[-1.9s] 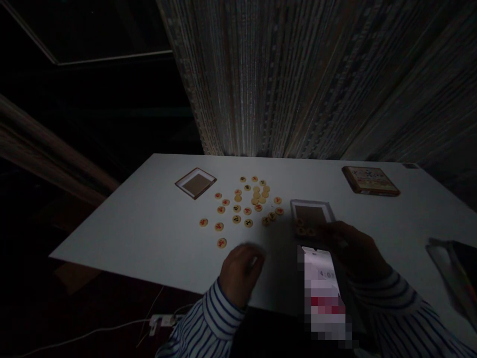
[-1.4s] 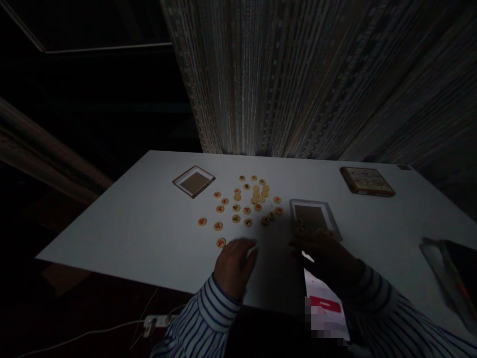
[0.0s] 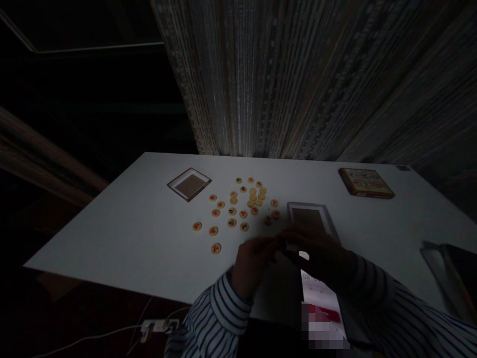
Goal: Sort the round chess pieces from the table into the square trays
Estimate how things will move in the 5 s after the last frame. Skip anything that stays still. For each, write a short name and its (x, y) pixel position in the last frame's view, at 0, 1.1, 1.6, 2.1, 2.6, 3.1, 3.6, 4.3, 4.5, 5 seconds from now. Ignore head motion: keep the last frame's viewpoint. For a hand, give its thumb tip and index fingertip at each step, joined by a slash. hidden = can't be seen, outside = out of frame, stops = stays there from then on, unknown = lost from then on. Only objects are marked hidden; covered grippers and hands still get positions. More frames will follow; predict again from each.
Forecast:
round wooden chess piece, red character: hidden hidden hidden hidden hidden hidden (252, 199) (202, 205) (205, 208) (206, 211)
left hand: (278, 242)/(283, 244) (287, 228)/(290, 224) (287, 229)/(289, 225) (284, 230)/(286, 225) (248, 211)/(250, 205) (240, 209)/(240, 201) (250, 205)/(249, 195) (202, 204)/(203, 206) (206, 208)/(205, 212) (207, 209)/(205, 212)
right hand: (286, 250)/(275, 242) (308, 224)/(304, 225) (308, 226)/(303, 228) unknown

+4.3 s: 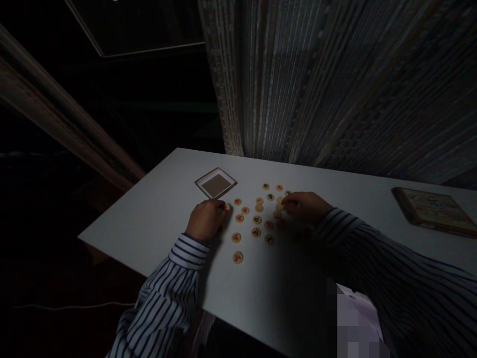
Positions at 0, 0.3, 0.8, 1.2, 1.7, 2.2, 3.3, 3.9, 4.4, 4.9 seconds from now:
round wooden chess piece, red character: hidden hidden hidden hidden hidden hidden hidden hidden (286, 195) (247, 189)
left hand: (227, 208)/(227, 209) (230, 212)/(228, 215) (230, 213)/(228, 215) (255, 214)/(253, 203) (272, 213)/(270, 206) (273, 209)/(268, 207) (294, 209)/(290, 211) (292, 209)/(287, 207) (291, 197)/(289, 192) (247, 191)/(246, 194)
right hand: (286, 205)/(281, 205) (279, 214)/(278, 216) (276, 217)/(275, 216) (272, 203)/(270, 202) (274, 201)/(274, 203) (296, 204)/(296, 204) (307, 201)/(304, 204) (295, 201)/(293, 199) (291, 192)/(288, 197) (274, 206)/(271, 202)

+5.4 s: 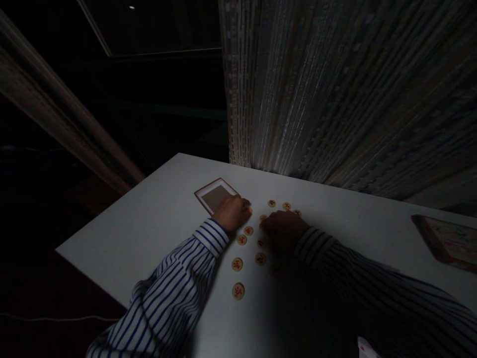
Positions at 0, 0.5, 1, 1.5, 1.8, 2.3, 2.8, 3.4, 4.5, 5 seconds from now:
left hand: (250, 211)/(249, 209) (270, 227)/(269, 220) (267, 232)/(263, 231) (296, 232)/(286, 226) (295, 232)/(290, 231) (305, 230)/(301, 228) (317, 221)/(311, 228) (270, 216)/(269, 211) (265, 223)/(265, 213) (292, 239)/(289, 227)
right hand: (267, 230)/(264, 229) (269, 220)/(267, 229) (302, 220)/(299, 228) (318, 224)/(313, 229) (325, 226)/(317, 230) (329, 228)/(319, 230) (323, 236)/(311, 219) (305, 228)/(305, 227) (290, 215)/(282, 216) (304, 223)/(295, 220)

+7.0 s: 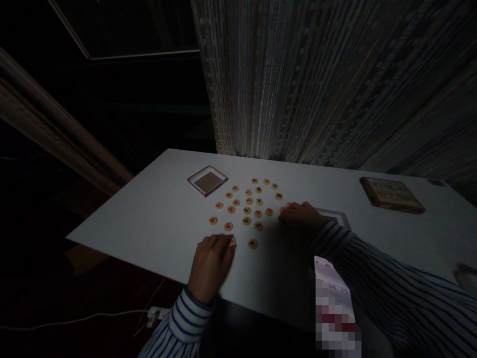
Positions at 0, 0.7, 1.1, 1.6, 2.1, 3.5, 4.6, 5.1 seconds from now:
round wooden chess piece, black character: (253, 244) (253, 244) (253, 244) (253, 244) (253, 244) hidden (322, 236) hidden
left hand: (232, 247)/(234, 238) (329, 251)/(334, 258) (330, 239)/(335, 243) (307, 230)/(310, 230) (318, 228)/(318, 227) (263, 236)/(263, 228) (322, 242)/(322, 235) (326, 226)/(327, 221)
right hand: (284, 224)/(281, 223) (331, 265)/(324, 251) (346, 251)/(336, 241) (334, 232)/(335, 233) (338, 233)/(333, 233) (301, 232)/(292, 230) (334, 239)/(323, 232) (357, 233)/(345, 224)

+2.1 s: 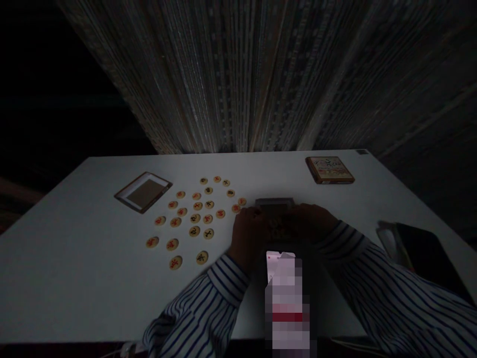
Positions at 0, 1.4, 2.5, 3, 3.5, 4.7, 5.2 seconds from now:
round wooden chess piece, black character: (202, 258) hidden (262, 235) hidden hidden hidden hidden
left hand: (265, 221)/(267, 220) (201, 252)/(204, 240) (260, 244)/(261, 234) (268, 220)/(270, 214) (259, 222)/(261, 216) (260, 222)/(261, 216) (260, 229)/(262, 224)
right hand: (285, 220)/(283, 221) (246, 233)/(239, 231) (268, 240)/(260, 232) (295, 221)/(285, 213) (297, 221)/(291, 217) (297, 221)/(290, 215) (304, 228)/(293, 215)

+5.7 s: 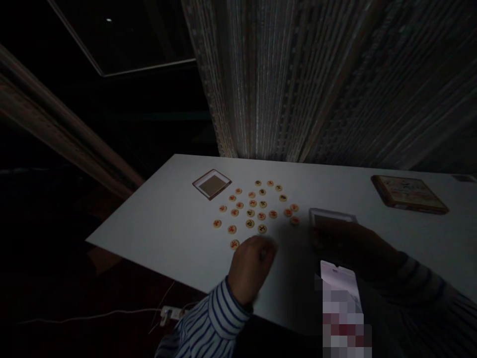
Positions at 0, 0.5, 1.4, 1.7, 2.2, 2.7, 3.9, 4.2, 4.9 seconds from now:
round wooden chess piece, black character: (262, 204) (262, 204) (262, 204) (262, 204) (264, 200) (307, 208) hidden hidden hidden
left hand: (272, 248)/(275, 250) (238, 231)/(244, 227) (242, 211)/(245, 203) (246, 207)/(250, 201) (247, 203)/(252, 198) (303, 209)/(305, 210) (312, 228)/(313, 225) stops
right hand: (315, 237)/(306, 235) (302, 232)/(291, 227) (300, 216)/(294, 213) (267, 207)/(265, 199) (263, 205)/(262, 201) (306, 217)/(302, 204) (349, 229)/(346, 225) stops

